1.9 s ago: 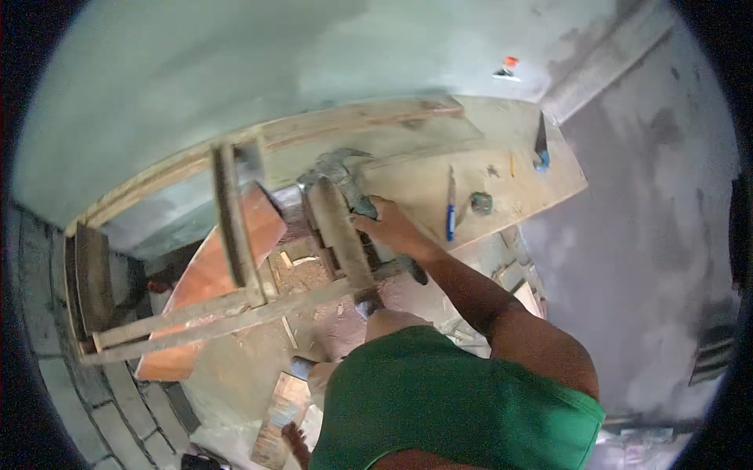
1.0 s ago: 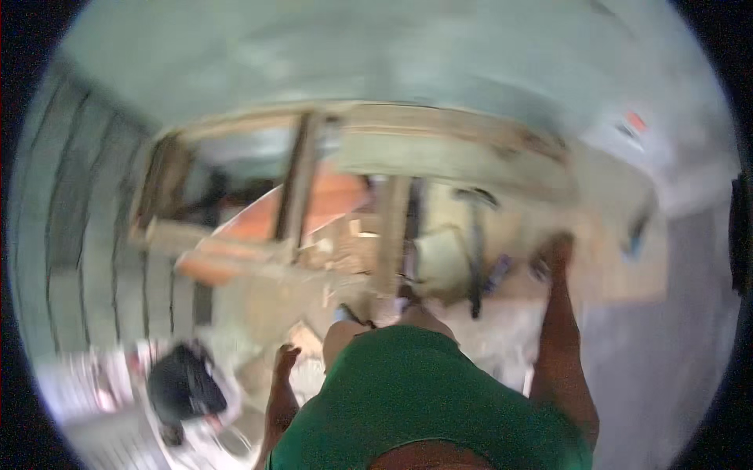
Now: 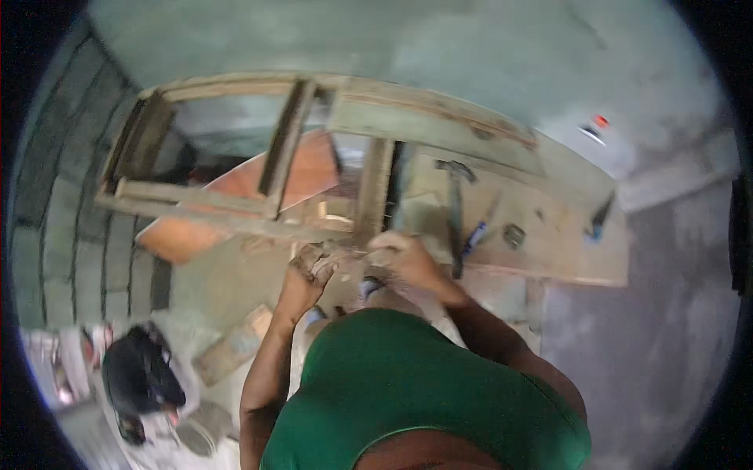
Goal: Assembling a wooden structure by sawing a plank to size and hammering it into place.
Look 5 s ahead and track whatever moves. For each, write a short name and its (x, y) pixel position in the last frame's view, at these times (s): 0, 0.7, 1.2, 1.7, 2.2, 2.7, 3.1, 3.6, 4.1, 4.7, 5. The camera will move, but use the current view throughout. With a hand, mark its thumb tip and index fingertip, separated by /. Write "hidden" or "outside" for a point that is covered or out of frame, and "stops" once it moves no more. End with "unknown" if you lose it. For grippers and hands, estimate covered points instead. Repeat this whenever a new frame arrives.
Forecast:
claw hammer with wrapped handle: (455, 214) (478, 208) (491, 211) (430, 158) (201, 116) (166, 150) (184, 179) (169, 172) (145, 186) stops
left hand: (332, 262)/(330, 250) (251, 282)/(252, 271) (165, 257)/(168, 256) (124, 176)/(115, 177) (144, 153)/(153, 154) (136, 150)/(139, 153) (134, 122)/(138, 122) (164, 143)/(168, 142) (158, 155)/(159, 155) stops
right hand: (376, 252)/(373, 245) (467, 209)/(474, 210) (478, 221)/(486, 220) (399, 136)/(397, 150) (180, 122)/(185, 122) (153, 153)/(159, 150) (178, 173)/(183, 174) (164, 167)/(171, 163) (142, 181)/(148, 185) (147, 187)/(146, 189) (143, 182)/(144, 186)

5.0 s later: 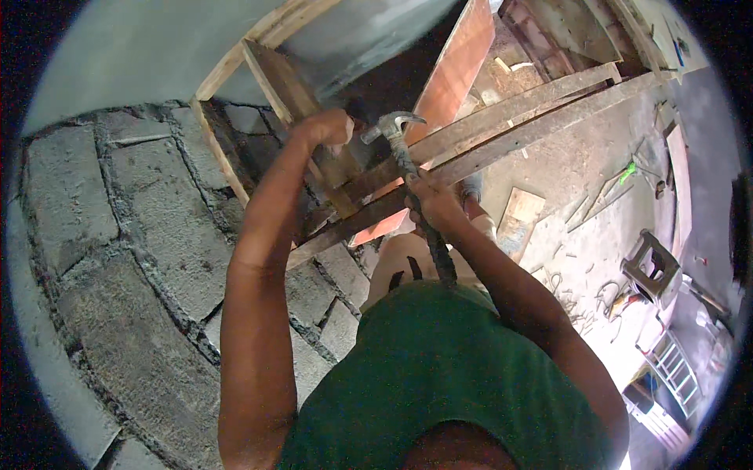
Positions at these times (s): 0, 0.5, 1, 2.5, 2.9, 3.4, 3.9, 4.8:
claw hammer with wrapped handle: (415, 189) (410, 146) (406, 140) (396, 191) (413, 178) (425, 165) (402, 196) (417, 182)
left hand: (345, 139)/(343, 138) (366, 110)/(368, 114) (373, 127)/(375, 116) (324, 140)/(323, 136) (316, 127)/(308, 120) (298, 118)/(292, 115) (312, 104)/(306, 106) (316, 165)/(322, 161)
right hand: (410, 179)/(406, 184) (389, 133)/(393, 132) (383, 127)/(389, 123) (383, 176)/(381, 174) (402, 167)/(400, 168) (419, 152)/(418, 146) (388, 188)/(394, 170) (406, 176)/(404, 169)

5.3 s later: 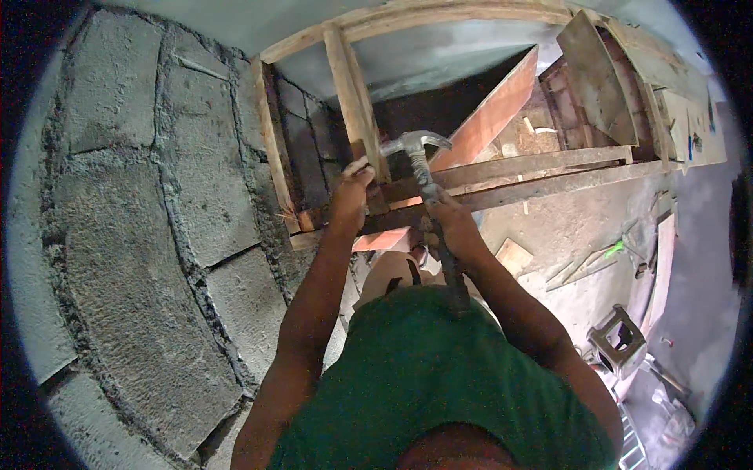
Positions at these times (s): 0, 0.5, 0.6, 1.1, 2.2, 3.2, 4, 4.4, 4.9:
claw hammer with wrapped handle: (437, 214) (447, 212) (462, 209) (473, 204) (417, 209) (420, 207) (491, 197) (452, 154) (325, 131)
left hand: (371, 167)/(368, 156) (379, 170)/(371, 154) (380, 168)/(373, 152) (381, 168)/(374, 151) (371, 129)/(357, 141) (359, 133)/(350, 144) (350, 161)/(339, 147) (397, 189)/(377, 173) (349, 174)/(347, 178)
right hand: (433, 200)/(427, 195) (439, 199)/(439, 201) (453, 197)/(452, 198) (470, 191)/(465, 194) (421, 188)/(424, 186) (414, 198)/(414, 198) (483, 181)/(473, 175) (426, 133)/(414, 158) (357, 96)/(362, 95)

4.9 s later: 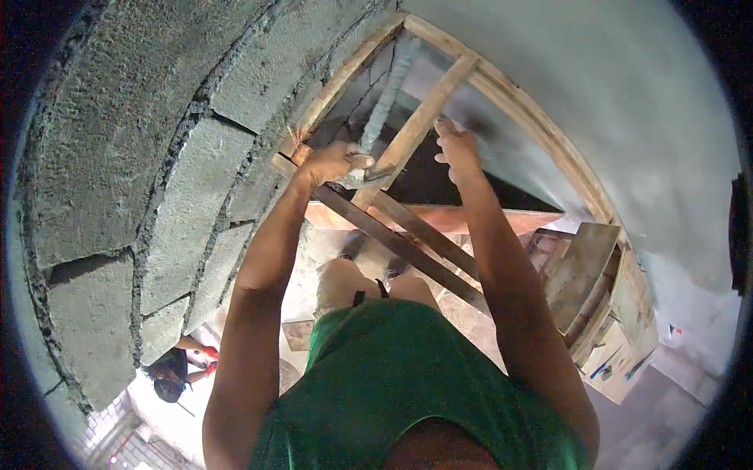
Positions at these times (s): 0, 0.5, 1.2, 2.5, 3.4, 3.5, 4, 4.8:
claw hammer with wrapped handle: (382, 112) (372, 117) (372, 119) (348, 121) (363, 116) (363, 117) (360, 109) (292, 208)
left hand: (364, 158)/(357, 158) (374, 159)/(375, 158) (377, 161)/(377, 157) (369, 157)/(371, 159) (371, 129)/(368, 133) (373, 130)/(368, 134) (375, 119)/(371, 125) (339, 178)/(342, 178)
right hand: (432, 117)/(432, 118) (418, 94)/(435, 96) (431, 102)/(446, 93) (431, 98)/(443, 99) (433, 98)/(446, 98) (433, 98)/(446, 99) (430, 97)/(439, 93) (431, 102)/(440, 96)

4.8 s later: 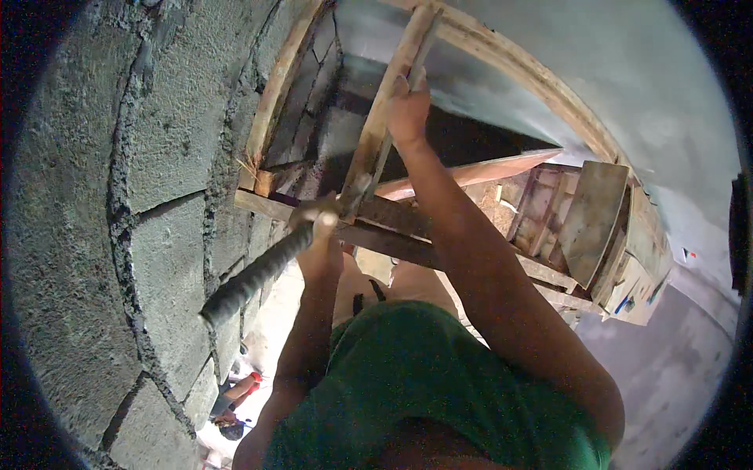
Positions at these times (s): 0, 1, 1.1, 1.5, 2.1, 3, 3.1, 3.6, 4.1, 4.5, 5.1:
claw hammer with wrapped handle: (277, 258) (349, 219) (417, 235) (469, 324) (470, 326) (480, 228) (469, 218) (418, 184) (403, 169) (422, 175) (404, 173)
left hand: (318, 206)/(321, 204) (381, 230)/(394, 236) (408, 239)/(436, 248) (473, 305)/(471, 299) (476, 306)/(475, 301) (442, 91)/(442, 93) (431, 90)/(430, 91) (412, 88)/(408, 80) (408, 85)/(405, 79) (464, 73)/(466, 47) (422, 80)/(393, 77)
right hand: (402, 74)/(411, 64) (432, 272)/(434, 269) (484, 269)/(478, 269) (488, 309)/(479, 308) (482, 345)/(470, 333) (475, 234)/(468, 230) (464, 222)/(457, 217) (422, 172)/(415, 172) (410, 157)/(404, 154) (418, 166)/(416, 160) (396, 164)/(401, 162)

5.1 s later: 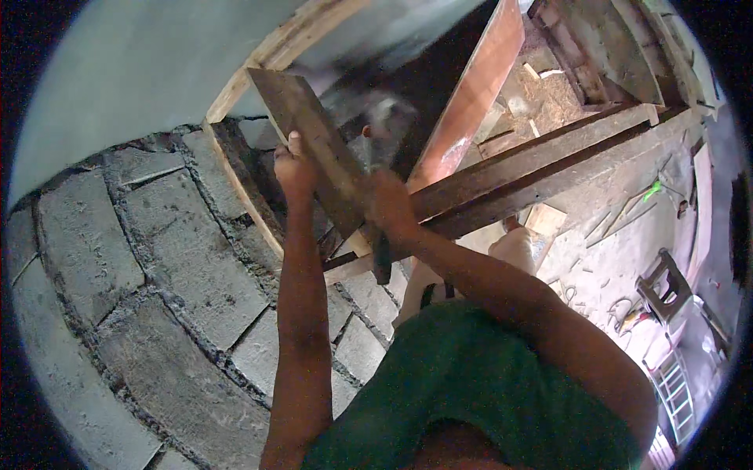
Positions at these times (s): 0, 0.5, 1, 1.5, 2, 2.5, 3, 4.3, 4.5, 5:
claw hammer with wrapped handle: (378, 182) (357, 196) (357, 188) (546, 243) (629, 284) (674, 266) (725, 151) hidden hidden hidden
left hand: (295, 129)/(293, 141) (295, 140)/(296, 155) (292, 141)/(293, 153) (297, 138)/(285, 133) (510, 130)/(486, 107) (485, 107)/(464, 98) (506, 94)/(483, 91) outside unknown
right hand: (363, 184)/(368, 177) (352, 188)/(349, 183) (356, 191)/(350, 183) (535, 232)/(530, 247) (612, 280)/(610, 286) (659, 258)/(654, 263) (713, 151)/(711, 152) unknown

